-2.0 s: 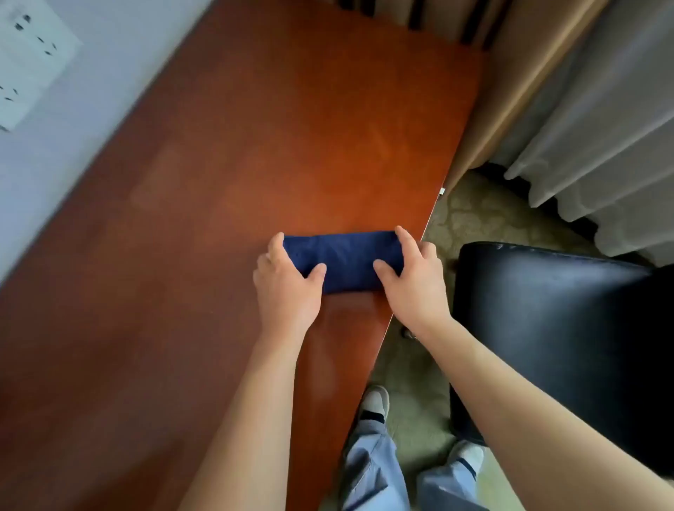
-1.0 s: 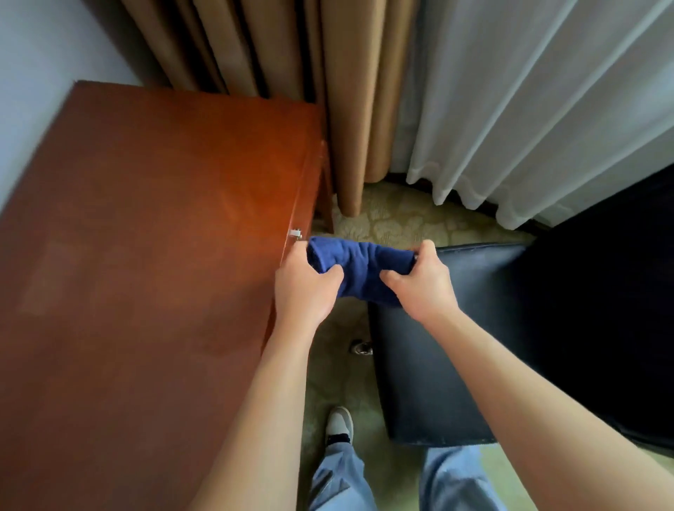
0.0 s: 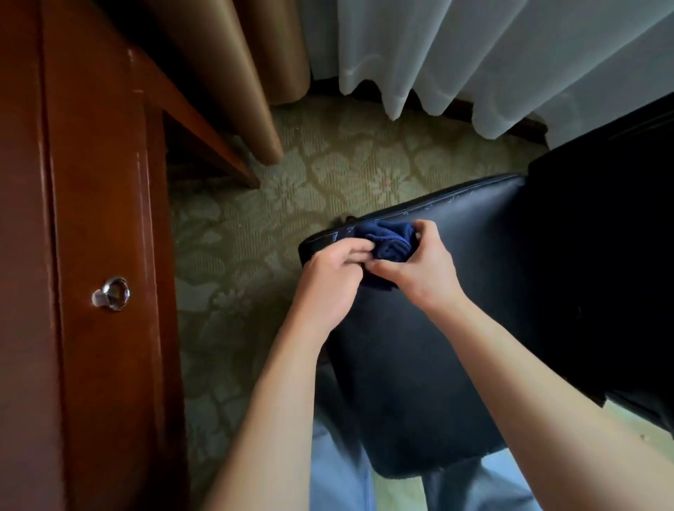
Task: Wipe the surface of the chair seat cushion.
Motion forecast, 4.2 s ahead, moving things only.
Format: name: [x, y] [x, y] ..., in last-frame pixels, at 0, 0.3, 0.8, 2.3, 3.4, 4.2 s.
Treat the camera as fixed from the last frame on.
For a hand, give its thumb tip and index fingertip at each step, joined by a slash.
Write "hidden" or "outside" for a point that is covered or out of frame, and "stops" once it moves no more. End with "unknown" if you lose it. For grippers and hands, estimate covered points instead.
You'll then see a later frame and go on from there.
dark blue cloth: [385, 247] [360, 247] [348, 253] [350, 224] [345, 238] [381, 220]
black leather swivel chair: [463, 327] [463, 327] [463, 327] [451, 310] [450, 314] [452, 317]
left hand: [350, 278]/[378, 249] [315, 271]/[320, 253] [316, 275]/[305, 236] [325, 271]/[308, 244] [341, 264]/[327, 249] [364, 251]/[345, 229]
right hand: [370, 263]/[400, 232] [362, 258]/[373, 215] [351, 262]/[363, 211] [350, 223]/[357, 192] [353, 238]/[352, 205] [387, 217]/[389, 189]

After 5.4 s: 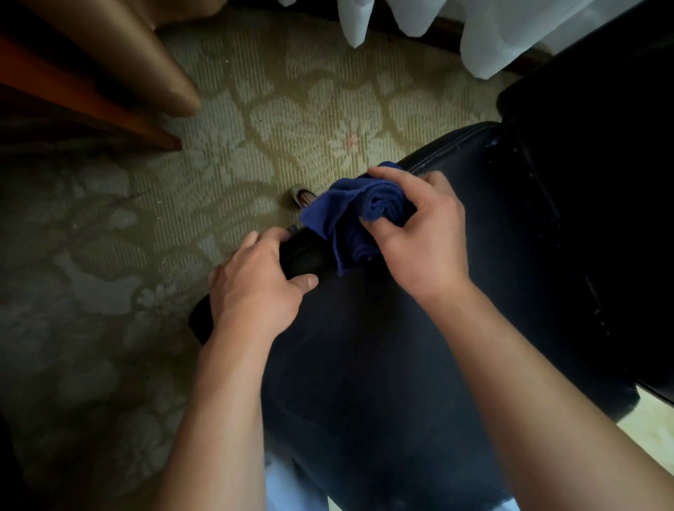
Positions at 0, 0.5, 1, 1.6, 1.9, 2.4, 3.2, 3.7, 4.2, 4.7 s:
dark blue cloth: [360, 214] [403, 197] [401, 187] [396, 181] [417, 172] [426, 165] [413, 155] [405, 202] [418, 216] [427, 165]
black leather swivel chair: [421, 337] [427, 339] [430, 334] [432, 328] [435, 331] [433, 339] [422, 329] [438, 342] [438, 342] [432, 338]
left hand: [315, 270]/[291, 235] [334, 263]/[302, 227] [359, 254]/[333, 209] [369, 227]/[352, 202] [383, 227]/[357, 194] [361, 249]/[336, 213] [358, 218]/[345, 199] [390, 202]/[383, 171] [356, 237]/[400, 226] [395, 212]/[365, 175]
right hand: [367, 210]/[369, 163] [409, 196]/[428, 141] [408, 183]/[421, 132] [405, 187]/[418, 129] [428, 170]/[446, 116] [432, 177]/[455, 109] [428, 169]/[443, 94] [433, 180]/[435, 127] [388, 200]/[464, 123] [395, 185]/[415, 111]

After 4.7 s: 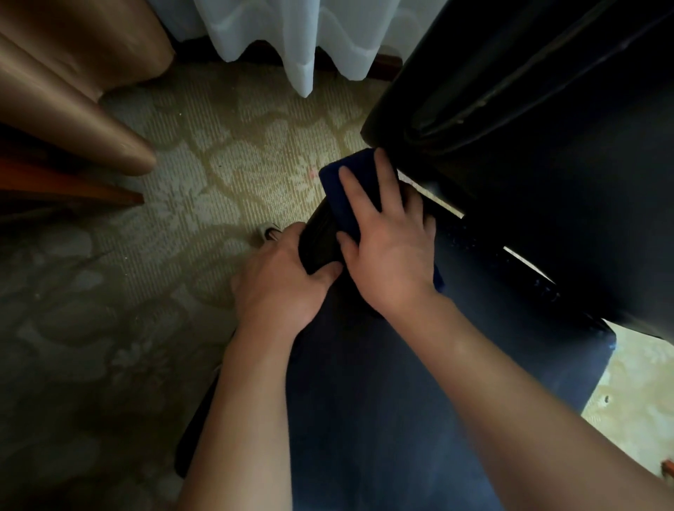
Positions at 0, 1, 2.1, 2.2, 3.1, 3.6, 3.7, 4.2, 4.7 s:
dark blue cloth: [369, 211] [382, 214] [450, 250] [455, 255] [480, 274] [549, 339] [546, 333] [527, 321] [565, 356]
black leather swivel chair: [395, 379] [405, 378] [434, 371] [435, 371] [443, 379] [446, 374] [448, 374] [452, 371] [462, 383]
left hand: [346, 258]/[314, 225] [338, 257]/[308, 221] [398, 281]/[388, 224] [403, 284]/[389, 224] [441, 301]/[433, 246] [443, 300]/[441, 244] [444, 300]/[443, 244] [469, 312]/[463, 248] [478, 330]/[473, 268]
right hand: [342, 232]/[348, 165] [390, 222]/[376, 166] [463, 257]/[453, 203] [471, 261]/[458, 210] [489, 282]/[482, 233] [563, 340]/[564, 293] [557, 335]/[558, 284] [545, 325]/[543, 275] [580, 357]/[577, 304]

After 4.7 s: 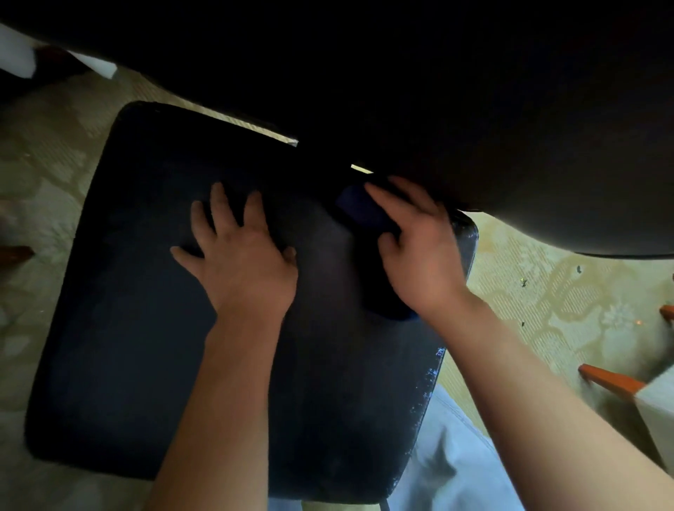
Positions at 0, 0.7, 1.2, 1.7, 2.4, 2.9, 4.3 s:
dark blue cloth: [377, 240] [393, 248] [415, 278] [450, 309] [482, 321] [490, 322] [472, 331]
black leather swivel chair: [253, 306] [257, 306] [262, 313] [281, 313] [287, 309] [280, 307] [298, 340]
left hand: [294, 248]/[256, 188] [353, 283]/[318, 220] [397, 322]/[371, 256] [404, 320]/[377, 261] [404, 313]/[375, 257] [408, 318]/[379, 259] [393, 364]/[355, 325]
right hand: [391, 236]/[368, 183] [407, 246]/[385, 190] [430, 279]/[408, 225] [468, 299]/[451, 247] [499, 311]/[493, 259] [505, 331]/[479, 278] [476, 335]/[477, 296]

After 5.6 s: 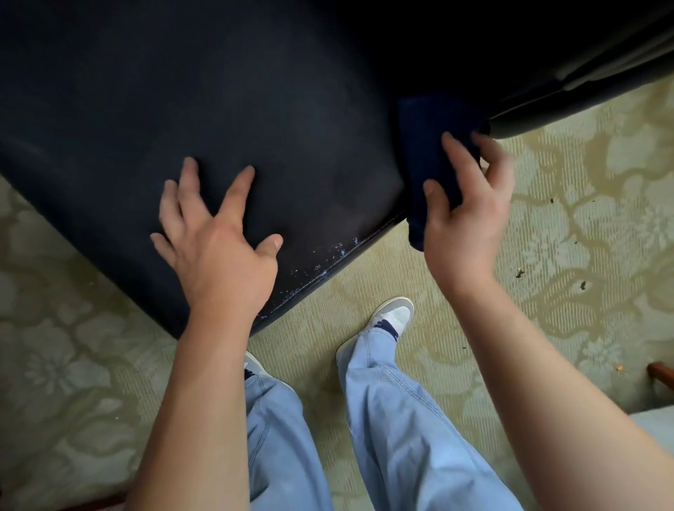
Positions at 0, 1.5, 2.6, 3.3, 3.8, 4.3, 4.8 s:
dark blue cloth: [434, 163] [291, 266] [301, 289] [206, 352] [226, 328] [217, 343] [268, 348]
black leather swivel chair: [226, 105] [246, 97] [273, 110] [281, 124] [290, 120] [286, 120] [271, 118]
left hand: [279, 237]/[247, 169] [172, 297]/[136, 248] [152, 327]/[146, 268] [134, 351]/[152, 285] [146, 350]/[149, 287] [142, 343]/[152, 291] [147, 337]/[158, 290]
right hand: [436, 183]/[450, 136] [302, 296]/[303, 257] [289, 311]/[325, 267] [206, 380]/[211, 344] [221, 353]/[226, 316] [220, 372]/[213, 342] [267, 378]/[263, 349]

